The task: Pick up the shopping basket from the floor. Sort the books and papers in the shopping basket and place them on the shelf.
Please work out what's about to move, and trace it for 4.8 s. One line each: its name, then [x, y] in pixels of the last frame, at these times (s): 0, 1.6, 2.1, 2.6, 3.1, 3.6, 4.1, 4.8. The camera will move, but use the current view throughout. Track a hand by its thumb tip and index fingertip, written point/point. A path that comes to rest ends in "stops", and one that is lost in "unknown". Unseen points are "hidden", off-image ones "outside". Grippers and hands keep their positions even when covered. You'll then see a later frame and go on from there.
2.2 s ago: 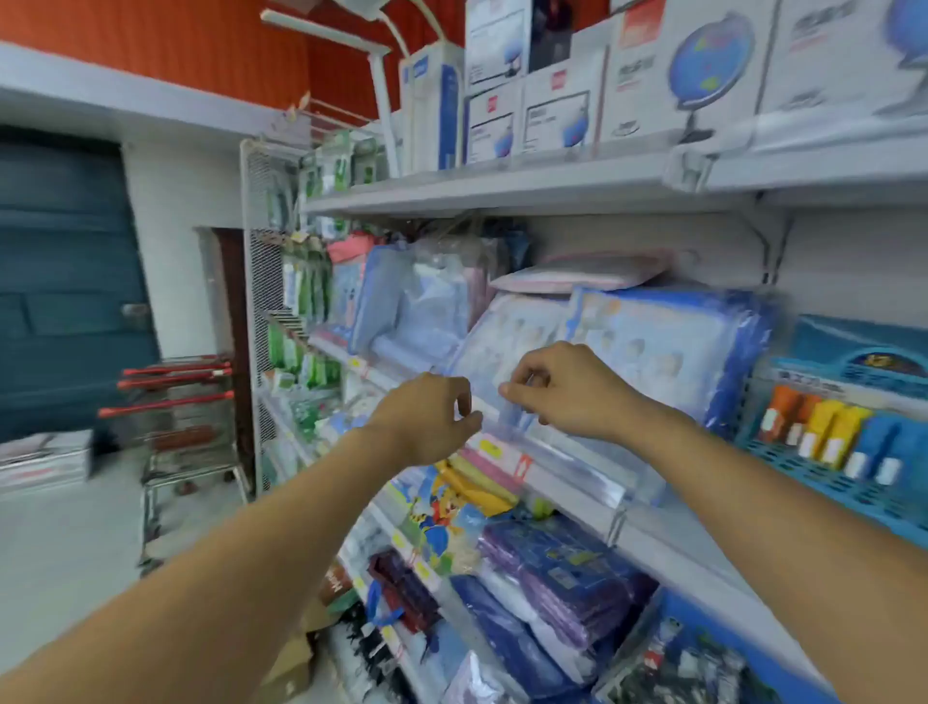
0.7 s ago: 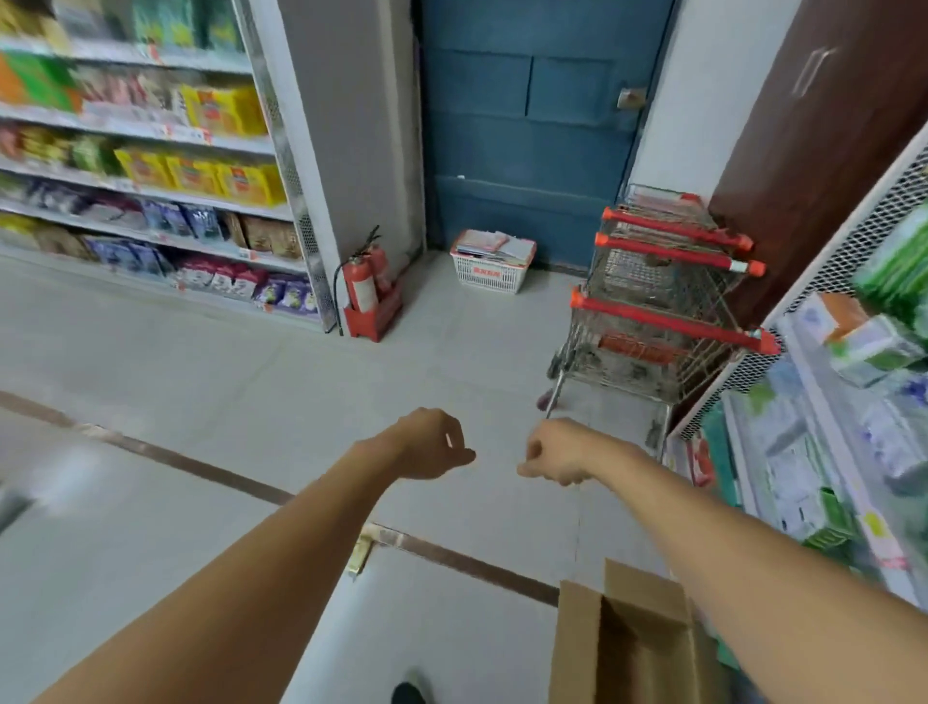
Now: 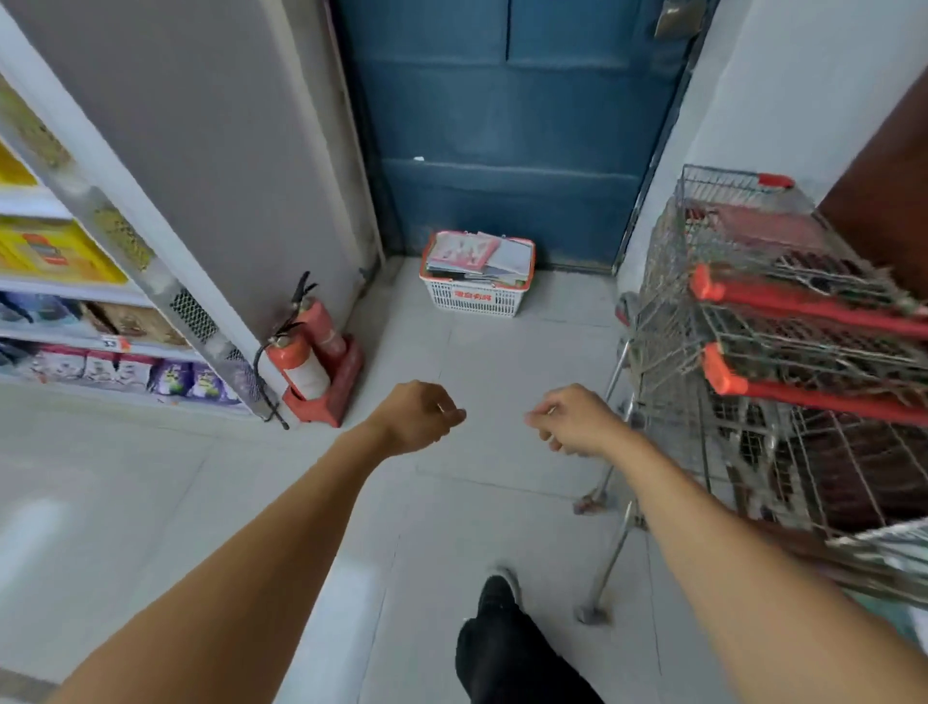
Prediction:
white shopping basket with orange handles: [477, 279] [482, 286] [478, 280] [498, 259] [504, 350] [424, 604] outside hidden
right hand: [527, 418]/[538, 430] [509, 248]/[528, 264] [517, 255]/[530, 265] [529, 261]/[535, 288] [484, 377]/[465, 396] [318, 692]/[281, 703] outside unknown

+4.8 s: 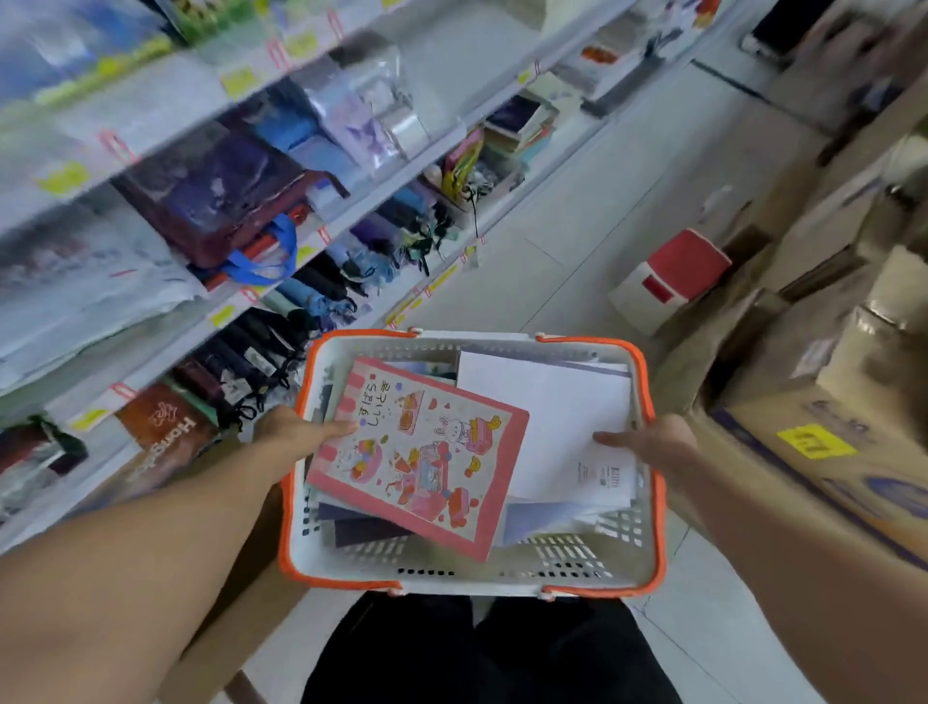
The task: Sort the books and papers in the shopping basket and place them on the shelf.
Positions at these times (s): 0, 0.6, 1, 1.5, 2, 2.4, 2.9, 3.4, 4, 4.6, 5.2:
white shopping basket with orange handles: [476, 464] [517, 263] [514, 210] [543, 180] [566, 192] [568, 228] [544, 238] stops
pink cartoon notebook: [419, 456] [419, 456] [419, 456] [419, 456] [419, 456] [419, 456] [419, 456] [419, 456] [538, 221] [525, 167] [527, 189]
white notebook with purple cartoons and spine: [554, 425] [554, 425] [554, 425] [554, 425] [554, 425] [554, 425] [554, 425] [554, 425] [554, 425] [554, 425] [563, 195]
left hand: [371, 420]/[312, 427] [437, 214]/[389, 250] [440, 175]/[412, 212] [500, 161]/[491, 185] [534, 179]/[530, 207] [543, 223]/[539, 247] [523, 236]/[519, 249] [536, 213]/[530, 235] [535, 207]/[533, 220] [541, 172]/[527, 177] [529, 190]/[514, 186]
right hand: [594, 437]/[633, 444] [590, 186]/[616, 187] [574, 125]/[602, 115] [576, 99]/[596, 81] [587, 124]/[601, 112] [583, 173]/[595, 161] [568, 187]/[579, 185] [561, 189]/[550, 185] [543, 204]/[546, 197] [538, 163]/[532, 168] [548, 198]/[519, 187]

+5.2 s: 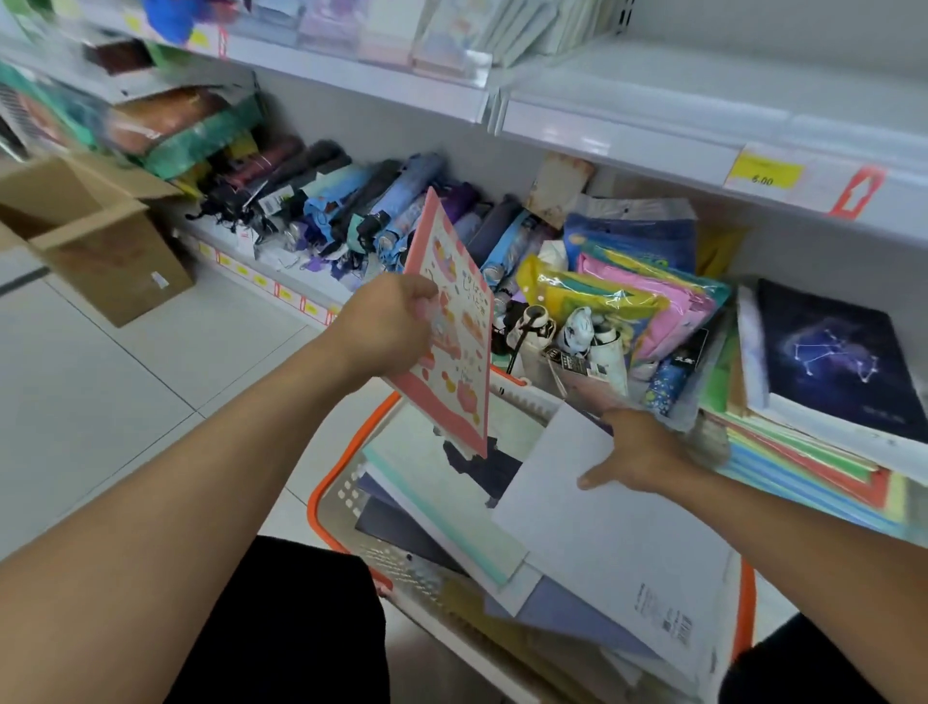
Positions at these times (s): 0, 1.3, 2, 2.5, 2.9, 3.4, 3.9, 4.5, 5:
white notebook with purple cartoons and spine: [616, 537] [452, 313] [648, 12] [667, 43] [679, 52] [680, 40] [670, 60] stops
pale green notebook with a figure in a dark coat: [457, 479] [457, 479] [457, 479] [457, 479] [457, 479] [457, 479] [457, 479] [473, 465] [518, 310]
left hand: [416, 306]/[433, 282] [389, 297]/[409, 176] [547, 24]/[526, 4] [599, 56]/[570, 48] [615, 78]/[576, 51] [601, 79]/[575, 37] [551, 279]/[532, 276] [458, 391]/[404, 412] [467, 307]/[457, 297]
right hand: [578, 486]/[579, 405] [479, 207]/[525, 207] [705, 43]/[708, 14] [719, 74]/[728, 68] [738, 65]/[740, 65] [669, 83]/[726, 77] [553, 308]/[571, 317] [534, 427]/[524, 431] [592, 316]/[570, 304]

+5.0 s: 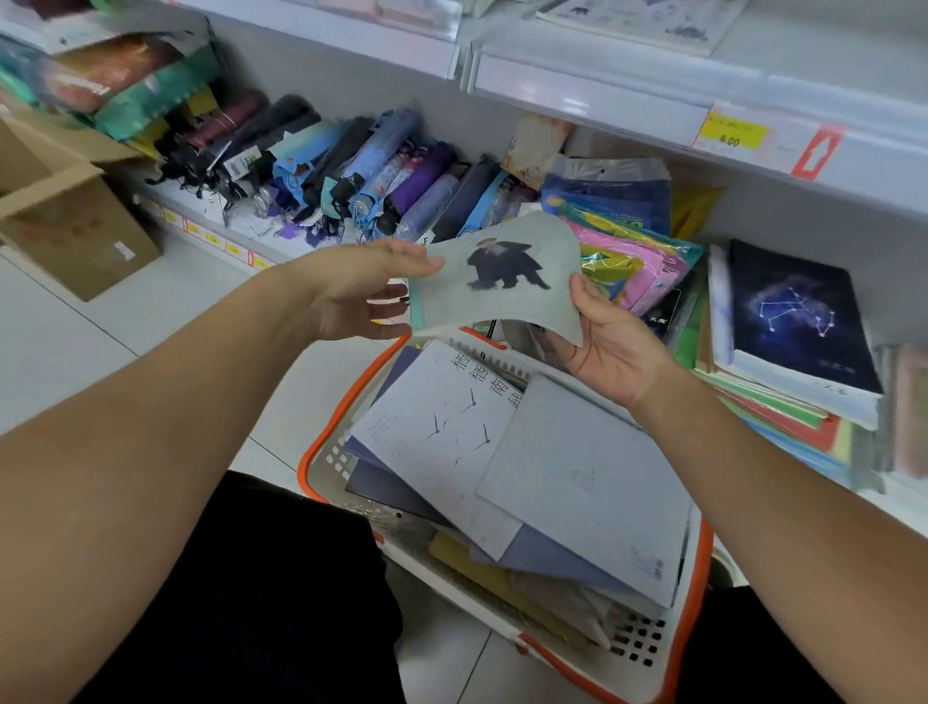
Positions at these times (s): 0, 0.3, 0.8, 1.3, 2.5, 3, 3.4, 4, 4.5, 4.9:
pale green notebook with a figure in a dark coat: [493, 276] [444, 262] [385, 266] [409, 122] hidden hidden hidden hidden hidden hidden
plain light gray notebook: [587, 486] [587, 486] [609, 434] [436, 335] outside outside outside outside outside outside
left hand: [444, 274]/[434, 263] [420, 242]/[438, 203] [377, 252]/[345, 152] [446, 172]/[470, 222] outside outside outside [464, 9]/[471, 5] [448, 47]/[456, 43] [446, 64]/[453, 63]
right hand: [566, 280]/[545, 268] [553, 303]/[543, 323] [570, 377]/[560, 351] [436, 203]/[414, 222] outside [692, 3]/[703, 25] [636, 45]/[702, 45] [609, 13]/[684, 34] [609, 20]/[682, 39] [621, 29]/[700, 22]

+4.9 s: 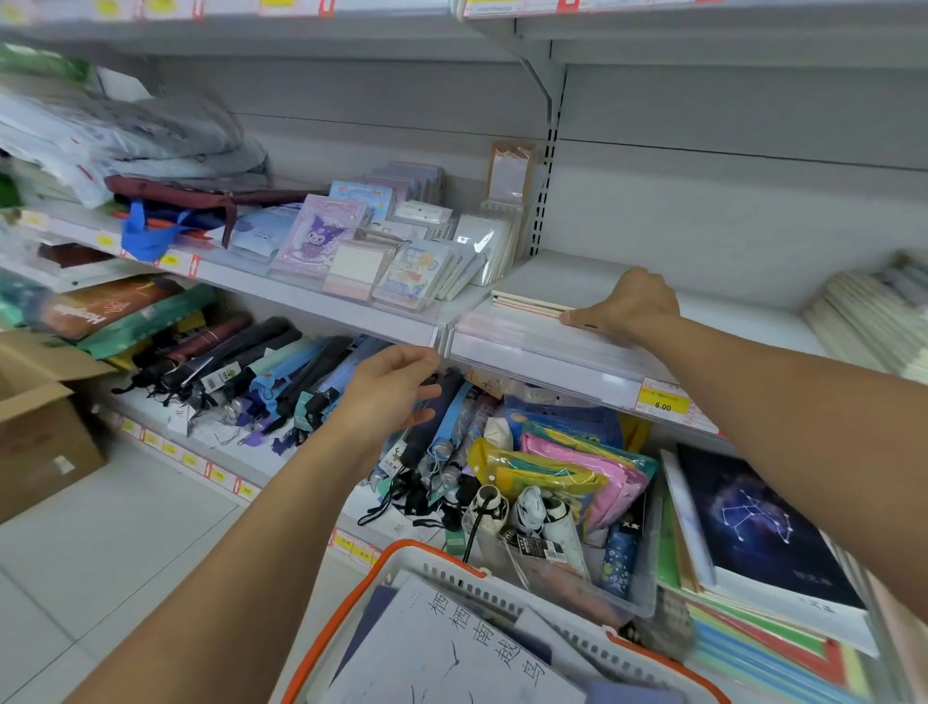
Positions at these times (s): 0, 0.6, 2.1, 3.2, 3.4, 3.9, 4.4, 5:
white notebook with birds and Chinese characters: [447, 650] outside [418, 570] outside outside [655, 566] [655, 325] hidden
periwinkle notebook with clouds: outside outside outside [446, 552] [465, 492] [597, 369] [604, 275] [574, 269]
left hand: [432, 356]/[437, 353] [425, 596]/[392, 605] [381, 523]/[423, 463] [390, 554]/[441, 443] [402, 510]/[425, 402] [476, 395]/[476, 358] [488, 300]/[471, 286] [459, 321]/[469, 313]
right hand: [560, 317]/[617, 314] outside/[531, 663] [568, 660]/[515, 575] [541, 466]/[560, 462] [536, 462]/[509, 463] [636, 362]/[636, 328] [648, 312]/[644, 297] [559, 310]/[611, 266]

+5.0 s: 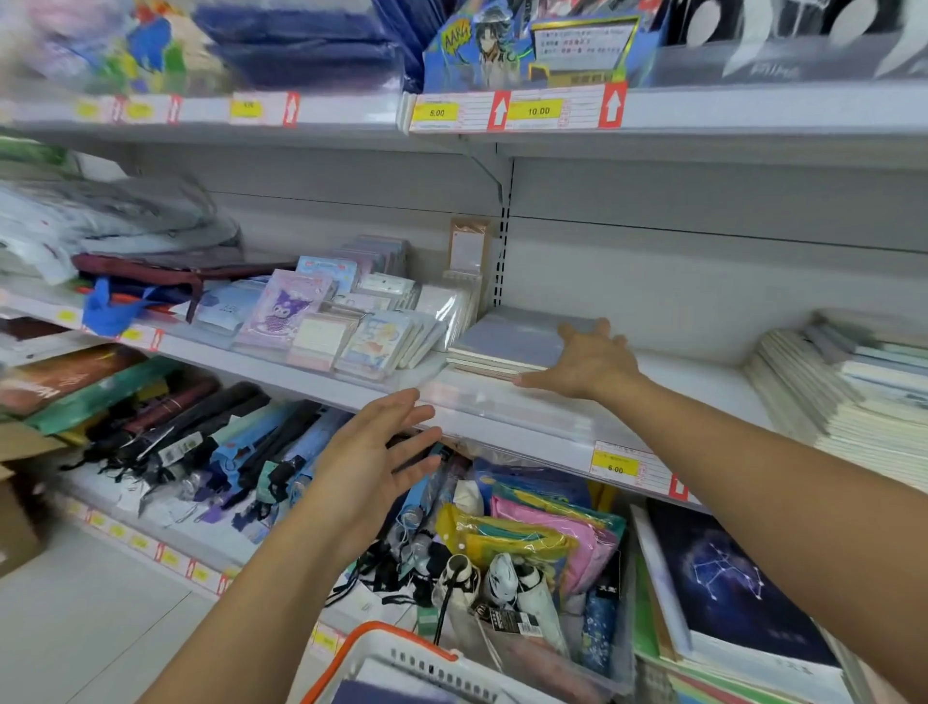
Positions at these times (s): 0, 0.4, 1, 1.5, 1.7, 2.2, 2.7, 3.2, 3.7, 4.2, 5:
navy notebook with flowers: [384, 695] [384, 695] [384, 695] outside outside [383, 611] [353, 602] [458, 506] [387, 369] hidden hidden
white notebook with small blue motif and script: outside outside outside outside outside outside outside outside [373, 599] [540, 348] [529, 344]
left hand: [411, 398]/[422, 388] [409, 411]/[420, 403] [406, 481]/[394, 511] [406, 660]/[383, 651] [408, 668]/outside [367, 575]/[375, 512] [334, 578]/[367, 552] [439, 654]/[483, 544] [312, 517]/[313, 424] [375, 383]/[406, 389] [389, 403]/[426, 419]
right hand: [513, 378]/[561, 333] [505, 355]/[540, 356] [487, 362]/[507, 389] outside [498, 634]/[496, 622] outside outside/[530, 682] [455, 535]/[447, 559] [461, 533]/[443, 500] [588, 360]/[580, 354] [514, 358]/[551, 360]

